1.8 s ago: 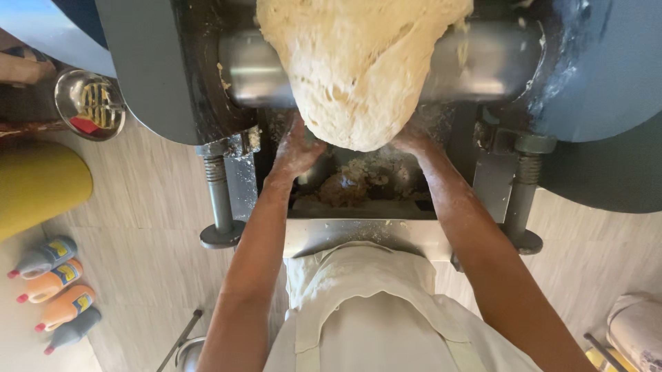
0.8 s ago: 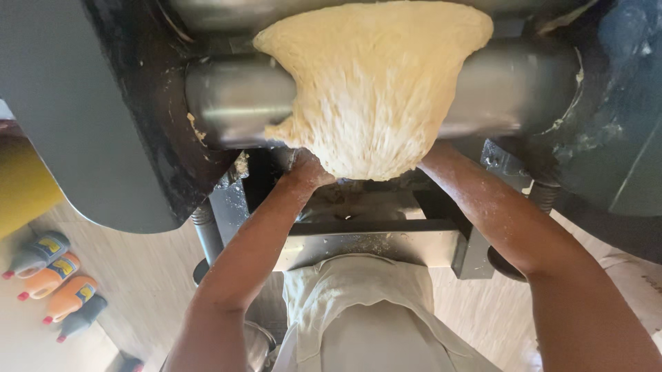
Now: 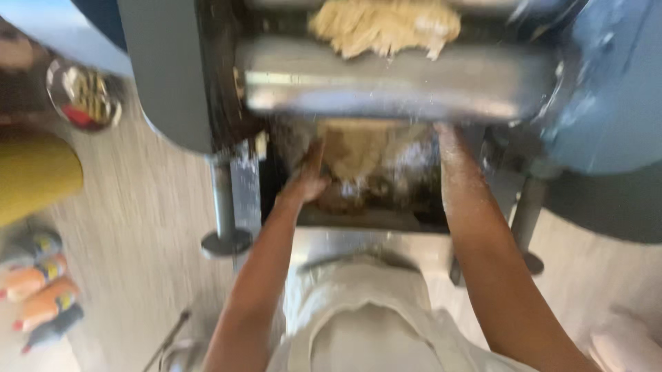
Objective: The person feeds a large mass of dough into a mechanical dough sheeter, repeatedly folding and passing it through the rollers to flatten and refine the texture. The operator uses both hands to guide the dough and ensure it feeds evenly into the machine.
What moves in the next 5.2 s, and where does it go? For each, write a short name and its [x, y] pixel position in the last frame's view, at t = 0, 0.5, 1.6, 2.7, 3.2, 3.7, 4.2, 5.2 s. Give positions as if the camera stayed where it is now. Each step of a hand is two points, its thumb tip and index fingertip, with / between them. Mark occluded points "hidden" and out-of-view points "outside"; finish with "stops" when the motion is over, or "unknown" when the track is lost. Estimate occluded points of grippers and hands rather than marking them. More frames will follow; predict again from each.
large mass of pale dough: [367, 139] [351, 153] [372, 82] [377, 76] [381, 70] [381, 73] [385, 72] [385, 66]
left hand: [331, 185]/[321, 145] [331, 166]/[353, 181] [305, 161]/[303, 151] [260, 160]/[296, 134] [313, 171]/[277, 128] [323, 153]/[300, 124] [323, 147]/[290, 104] [341, 157]/[297, 121]
right hand: [410, 82]/[414, 57] [349, 184]/[345, 163] [470, 157]/[445, 137] [481, 160]/[449, 132] [458, 140]/[443, 127] [475, 142]/[452, 117] [472, 144]/[464, 107] [437, 139]/[489, 94]

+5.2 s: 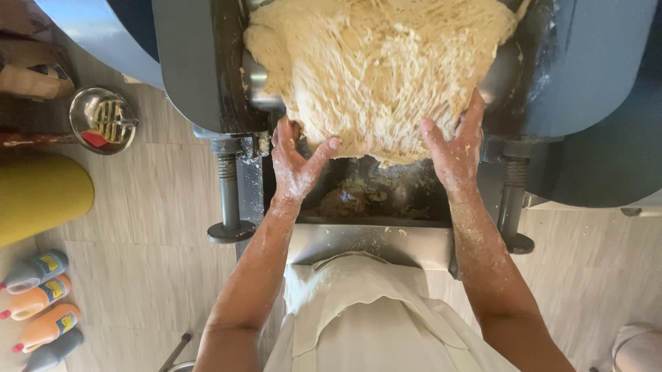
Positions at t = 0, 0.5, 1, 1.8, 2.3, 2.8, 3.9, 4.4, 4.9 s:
large mass of pale dough: [378, 72] [384, 74] [387, 80] [378, 93] [384, 73] [389, 60] [363, 110] stops
small clump of dough scraps: [342, 202] [342, 202] [342, 202] [342, 202] hidden hidden [353, 201] [340, 212] [378, 170]
left hand: [339, 141]/[299, 113] [339, 141]/[301, 109] [341, 128]/[304, 105] [308, 157]/[269, 128] [320, 156]/[283, 122] [330, 125]/[289, 100] [351, 203]/[356, 188] [349, 208]/[352, 195] [361, 178]/[369, 162]
right hand: [424, 121]/[469, 83] [432, 114]/[486, 73] [418, 134]/[495, 92] [409, 160]/[472, 129] [439, 134]/[472, 108] [440, 118]/[469, 90] [414, 212]/[426, 199] [415, 217]/[429, 202] [406, 210]/[417, 199]

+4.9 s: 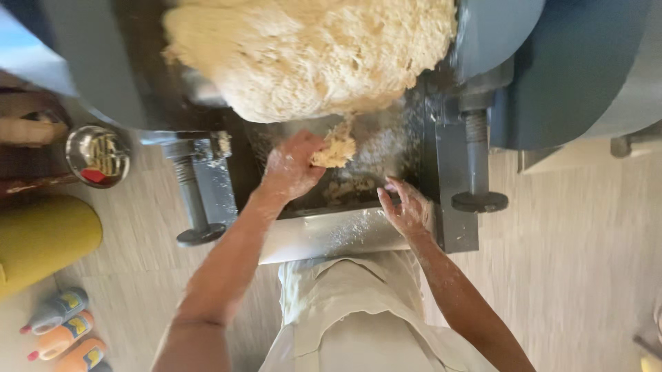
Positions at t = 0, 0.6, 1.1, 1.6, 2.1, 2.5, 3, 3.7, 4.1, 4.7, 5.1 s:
large mass of pale dough: [316, 52] [335, 26] [352, 66] [333, 82] [329, 101] [291, 91] [270, 86] [287, 83] [286, 74] [297, 80] [308, 72]
small clump of dough scraps: [334, 150] outside outside hidden hidden hidden hidden hidden hidden hidden hidden
left hand: [319, 162]/[323, 143] [294, 41]/outside [276, 110]/[276, 122] [302, 104]/[305, 109] [290, 98]/[295, 101] [285, 120]/[287, 121] [268, 111]/[275, 111] [279, 134]/[286, 131] [260, 131]/[271, 124] [278, 123]/[274, 118] [265, 116]/[279, 110]
right hand: [380, 189]/[389, 176] [391, 129]/[387, 129] [366, 107]/[365, 93] [381, 94]/[378, 90] [368, 106]/[367, 101] [326, 135]/[322, 133] [340, 133]/[322, 134] [324, 141]/[319, 146] [328, 153]/[322, 156] [353, 105]/[355, 105] [333, 108]/[326, 104]

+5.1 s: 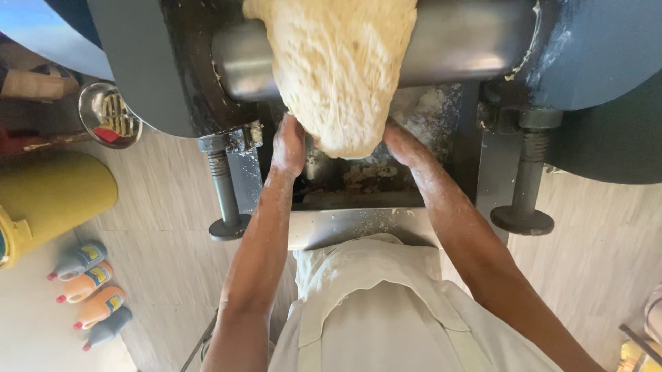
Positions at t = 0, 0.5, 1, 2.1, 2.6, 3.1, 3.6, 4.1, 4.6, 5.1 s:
large mass of pale dough: [339, 67] [342, 65] [362, 81] [374, 58] [338, 128] [354, 163] [350, 106] [325, 104] [371, 81] [360, 94]
gray adjustment screw handwheel: [229, 227] [229, 227] [229, 227] [229, 227] [229, 227] [244, 220] [220, 237] [235, 236] stops
gray adjustment screw handwheel: [522, 220] [522, 220] [522, 220] [522, 220] [522, 220] [522, 220] [522, 220] [522, 220] [529, 189] [528, 230]
left hand: [293, 116]/[307, 110] [321, 127]/[310, 113] [344, 128]/[341, 106] [337, 171]/[327, 157] [311, 204]/[315, 192] [242, 211]/[276, 183] [256, 209]/[233, 200] [381, 117]/[361, 66] [397, 82]/[389, 30] [395, 94]/[382, 50]
right hand: [369, 116]/[358, 105] [361, 121]/[370, 92] [362, 102]/[372, 77] [443, 64]/[455, 50] [365, 129]/[364, 113] [378, 157]/[371, 144] [389, 62]/[371, 44] [398, 169]/[412, 133] [499, 164]/[522, 152] [434, 193]/[403, 193]

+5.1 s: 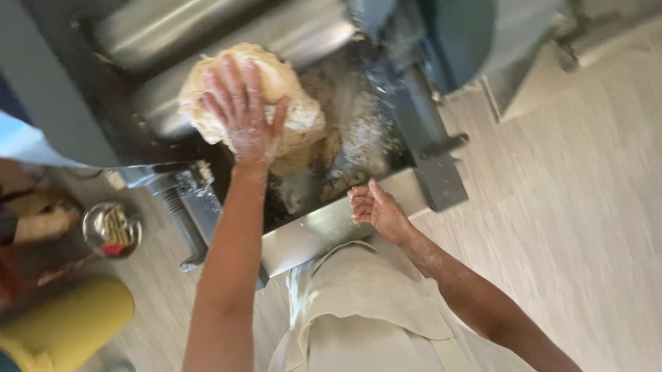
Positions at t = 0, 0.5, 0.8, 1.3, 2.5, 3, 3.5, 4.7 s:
large mass of pale dough: [253, 103] [223, 82] [256, 94] [260, 85] [258, 92] [258, 82] [253, 80] [262, 81]
left hand: [289, 93]/[247, 59] [219, 4]/outside [244, 165]/[234, 153] [199, 155]/[212, 145] [251, 162]/[207, 145] [256, 140]/[238, 125] [227, 135]/[228, 135] [261, 151]/[290, 148]
right hand: [382, 169]/[356, 182] [320, 47]/[305, 57] [295, 47]/[280, 53] [351, 75]/[349, 67] [318, 133]/[348, 71] [290, 130]/[297, 92] [306, 101]/[308, 86] [292, 118]/[302, 83]

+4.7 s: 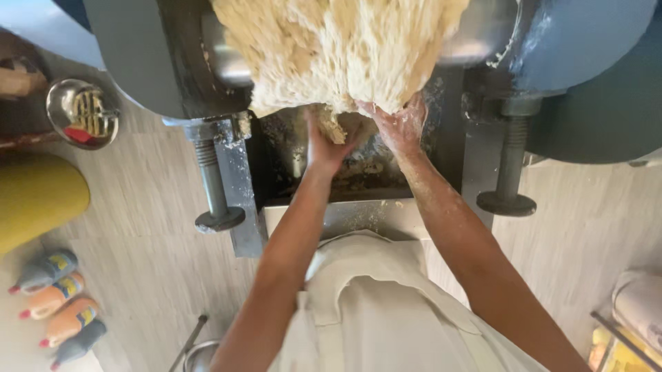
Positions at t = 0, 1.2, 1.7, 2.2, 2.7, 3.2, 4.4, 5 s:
large mass of pale dough: [341, 52] [339, 52] [353, 55] [340, 60] [347, 60] [352, 53] [352, 51] [358, 53]
left hand: [305, 120]/[330, 126] [304, 124]/[316, 107] [307, 56]/[292, 61] [281, 128]/[267, 112] [304, 133]/[285, 92] [312, 105]/[292, 88] [325, 121]/[296, 100] [314, 117]/[262, 76]
right hand: [357, 104]/[385, 76] [387, 89]/[374, 76] [403, 110]/[383, 97] [443, 123]/[444, 108] [378, 127]/[396, 92] [372, 114]/[377, 92] [372, 129]/[404, 87] [393, 109]/[420, 81]

